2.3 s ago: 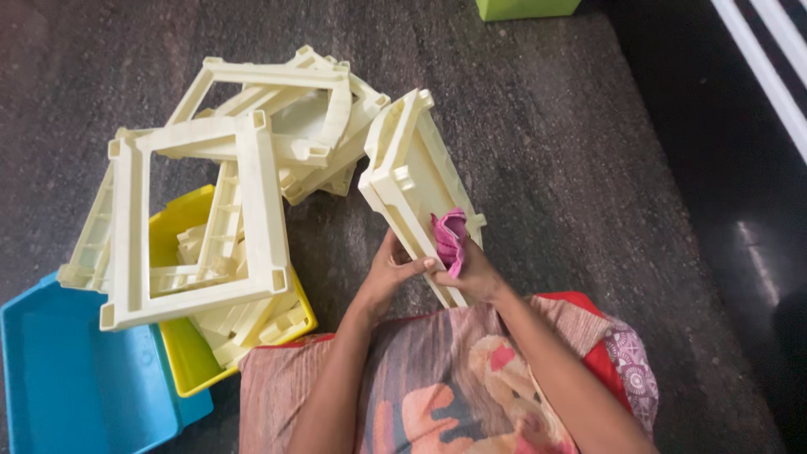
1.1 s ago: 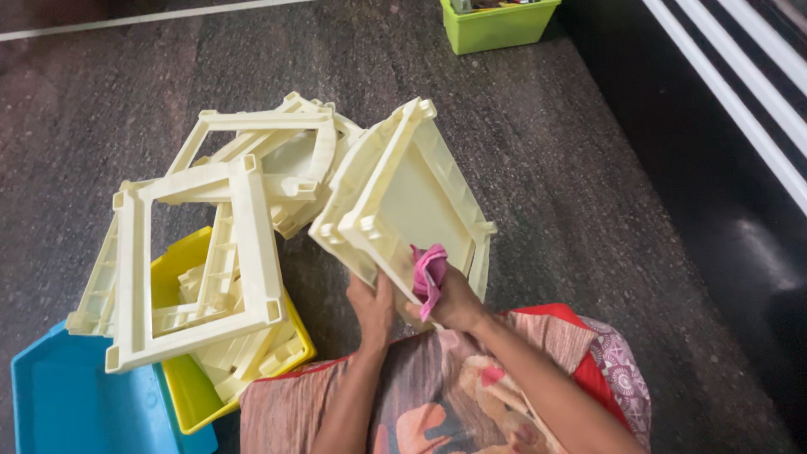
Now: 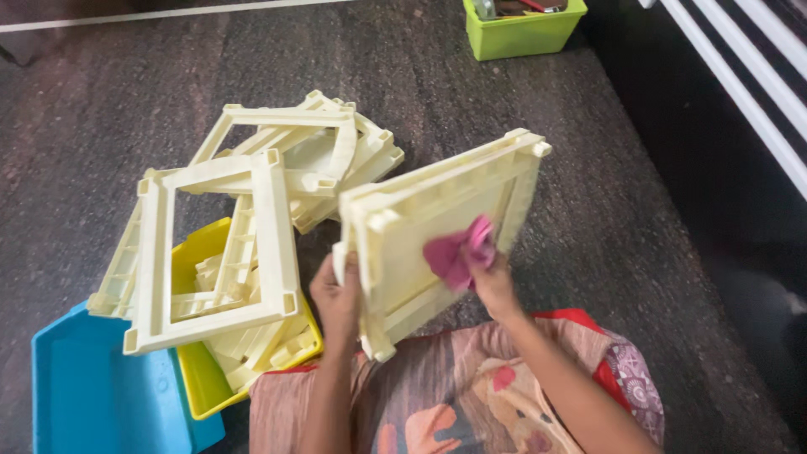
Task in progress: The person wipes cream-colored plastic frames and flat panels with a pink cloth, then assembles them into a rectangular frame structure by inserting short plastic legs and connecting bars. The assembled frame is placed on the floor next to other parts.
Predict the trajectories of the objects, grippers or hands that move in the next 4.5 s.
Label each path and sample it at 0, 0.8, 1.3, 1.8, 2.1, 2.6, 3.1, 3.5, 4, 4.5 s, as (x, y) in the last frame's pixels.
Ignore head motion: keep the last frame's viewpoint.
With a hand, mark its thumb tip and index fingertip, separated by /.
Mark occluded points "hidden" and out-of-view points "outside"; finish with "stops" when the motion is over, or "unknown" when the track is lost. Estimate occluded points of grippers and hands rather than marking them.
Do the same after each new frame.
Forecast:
pink cloth: (459, 252) (454, 297) (492, 278) (436, 278) (431, 290) (422, 259) (419, 249) (442, 238) (396, 271) (395, 274)
cream flat plastic panel: (429, 237) (437, 227) (367, 188) (289, 170) (317, 184) (351, 208) (336, 210) (358, 212) (405, 208) (410, 221)
cream open plastic frame: (451, 246) (584, 237) (592, 205) (481, 230) (454, 252) stops
left hand: (352, 256)/(359, 254) (381, 250)/(379, 259) (287, 260)/(298, 261) (231, 282)/(250, 264) (247, 268)/(255, 252) (267, 265)/(281, 244) (238, 268)/(258, 242) (270, 263)/(288, 245) (315, 260)/(346, 259) (316, 269)/(343, 251)
right hand: (461, 250)/(459, 242) (484, 263)/(456, 258) (478, 244)/(469, 243) (415, 282)/(421, 284) (430, 275)/(436, 274) (406, 291)/(404, 281) (427, 261)/(423, 250) (446, 268)/(439, 248) (362, 303)/(348, 277) (389, 271)/(389, 255)

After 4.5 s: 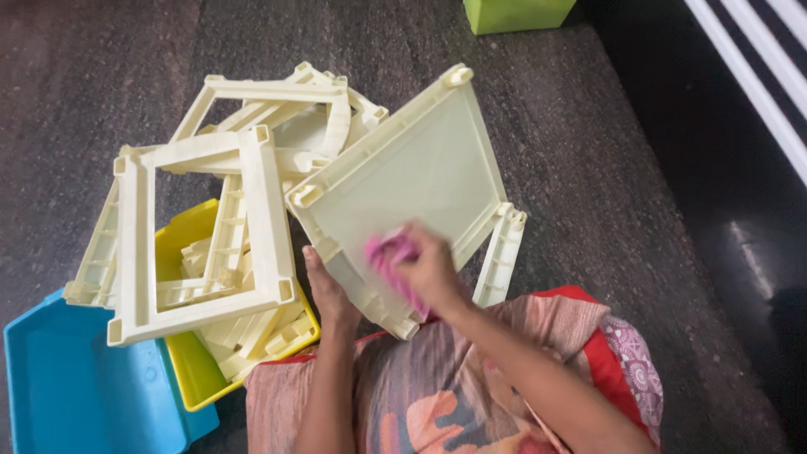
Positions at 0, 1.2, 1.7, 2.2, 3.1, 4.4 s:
pink cloth: (391, 259) (466, 130) (470, 210) (528, 188) (471, 286) (465, 211)
cream flat plastic panel: (403, 202) (414, 221) (399, 203) (390, 200) (426, 226) (446, 218)
left hand: (304, 253)/(332, 233) (327, 258)/(352, 249) (298, 243)/(323, 224) (277, 249)/(308, 227) (360, 243)/(359, 223) (404, 257)/(405, 245)
right hand: (384, 255)/(385, 238) (464, 146)/(464, 120) (429, 220)/(419, 210) (540, 140)/(542, 125) (488, 329)/(470, 307) (474, 243)/(465, 223)

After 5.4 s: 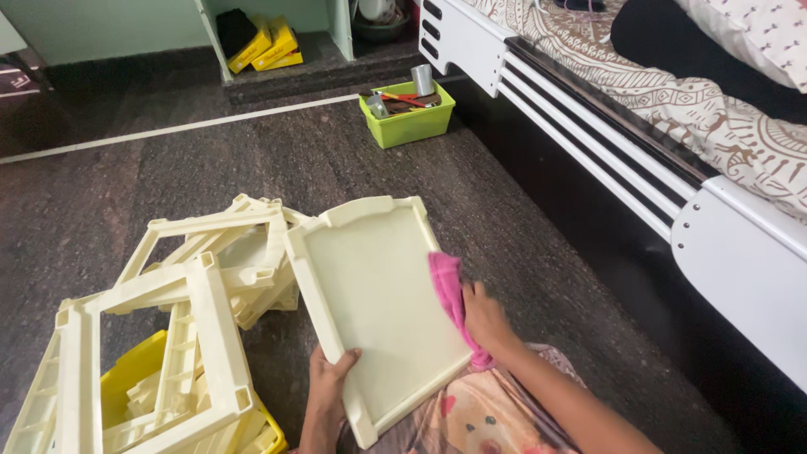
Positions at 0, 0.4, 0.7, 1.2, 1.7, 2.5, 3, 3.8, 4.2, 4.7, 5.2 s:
pink cloth: (451, 296) (383, 352) (341, 376) (386, 316) (401, 273) (451, 258) (400, 315) (427, 292) (386, 334) (373, 294) (332, 325)
cream flat plastic panel: (382, 309) (354, 305) (313, 305) (361, 286) (402, 249) (424, 241) (413, 279) (374, 307) stops
cream open plastic frame: (442, 292) (442, 292) (442, 292) (442, 292) (380, 324) (349, 273) (281, 213) (370, 250) (322, 238) (260, 245) (273, 220)
left hand: (358, 352)/(353, 335) (331, 351)/(325, 340) (290, 355)/(282, 345) (303, 347)/(319, 337) (344, 389)/(327, 392) (313, 358)/(321, 356) (270, 355)/(257, 331) (409, 355)/(373, 323) (289, 343)/(295, 345) (272, 343)/(287, 350) (253, 351)/(273, 355)
right hand: (469, 302)/(466, 285) (416, 377)/(397, 356) (401, 406)/(382, 389) (422, 326)/(413, 318) (424, 282)/(417, 272) (463, 268)/(463, 248) (415, 329)/(413, 328) (395, 294)/(397, 283) (388, 316)/(381, 304) (397, 307)/(390, 286) (351, 333)/(352, 333)

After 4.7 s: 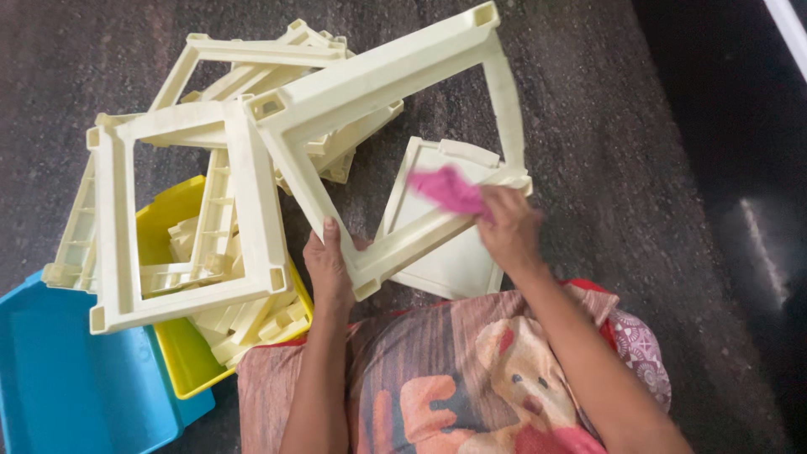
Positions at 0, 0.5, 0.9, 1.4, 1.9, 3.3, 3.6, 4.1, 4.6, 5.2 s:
pink cloth: (451, 192) (397, 217) (356, 252) (533, 175) (507, 167) (450, 190) (374, 252) (562, 201) (481, 229) (473, 302)
cream open plastic frame: (391, 158) (370, 145) (376, 147) (393, 165) (457, 203) (379, 151) (380, 150) (423, 198) (443, 156) (406, 186)
left hand: (327, 221)/(341, 231) (304, 223)/(325, 231) (306, 224)/(327, 229) (308, 222)/(328, 235) (386, 253)/(385, 259) (327, 225)/(328, 234) (319, 227)/(319, 233) (340, 241)/(339, 247) (273, 219)/(320, 194) (304, 236)/(365, 239)
right hand: (476, 216)/(475, 189) (416, 233)/(417, 233) (384, 284)/(380, 267) (537, 168)/(550, 152) (509, 158)/(523, 138) (467, 228)/(467, 198) (397, 279)/(385, 261) (556, 168)/(544, 175) (508, 252)/(509, 226) (393, 358)/(374, 338)

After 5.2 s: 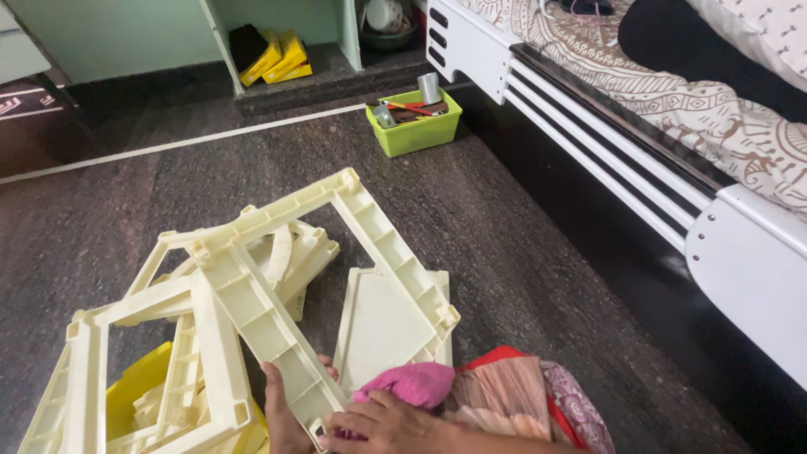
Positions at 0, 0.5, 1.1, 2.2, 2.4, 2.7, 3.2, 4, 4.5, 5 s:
pink cloth: (409, 385) (418, 341) (436, 316) (470, 367) (476, 323) (447, 317) (350, 354) (352, 391) (358, 420) (348, 330)
cream open plastic frame: (330, 303) (312, 305) (326, 305) (377, 322) (366, 319) (383, 321) (394, 316) (379, 320) (358, 323) (389, 321)
left hand: (262, 368)/(316, 360) (253, 374)/(304, 361) (273, 374)/(320, 364) (320, 377)/(349, 373) (312, 371)/(345, 375) (331, 377)/(354, 371) (327, 367)/(358, 361) (310, 368)/(352, 363) (298, 360)/(339, 367) (329, 372)/(363, 366)
right hand: outside/(331, 441) (446, 347)/(422, 336) (442, 301)/(445, 292) (461, 344)/(449, 329) (472, 300)/(463, 285) (445, 313)/(440, 294) (342, 353)/(335, 339) (342, 425)/(335, 399) outside/(345, 437) (317, 331)/(305, 314)

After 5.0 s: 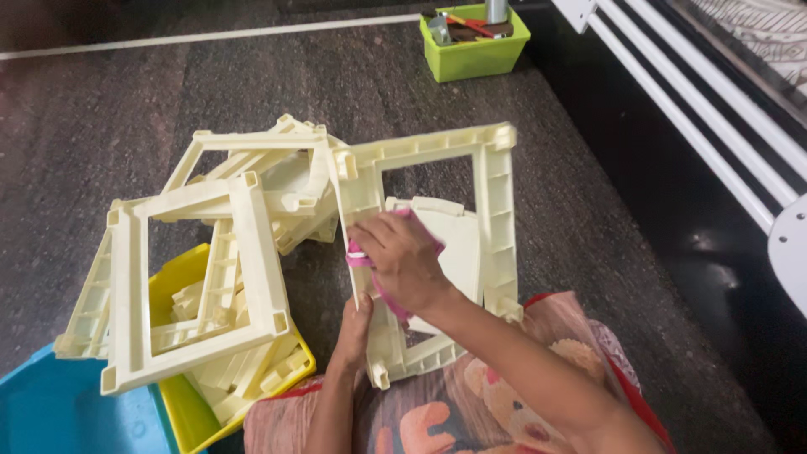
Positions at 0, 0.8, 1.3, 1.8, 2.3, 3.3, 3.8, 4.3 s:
pink cloth: (393, 252) (394, 159) (476, 203) (523, 218) (518, 207) (417, 271) (403, 294) (417, 272)
cream open plastic frame: (429, 250) (422, 242) (424, 254) (372, 232) (385, 193) (351, 285) stops
left hand: (364, 291)/(395, 290) (356, 291)/(386, 285) (360, 286)/(390, 288) (300, 279)/(356, 287) (305, 276)/(321, 262) (313, 283)/(293, 280) stops
right hand: (362, 249)/(350, 229) (379, 167)/(385, 140) (495, 182)/(482, 154) (546, 207)/(541, 197) (495, 213)/(498, 198) (418, 279)/(420, 269) (416, 314)/(410, 300) (425, 289)/(426, 288)

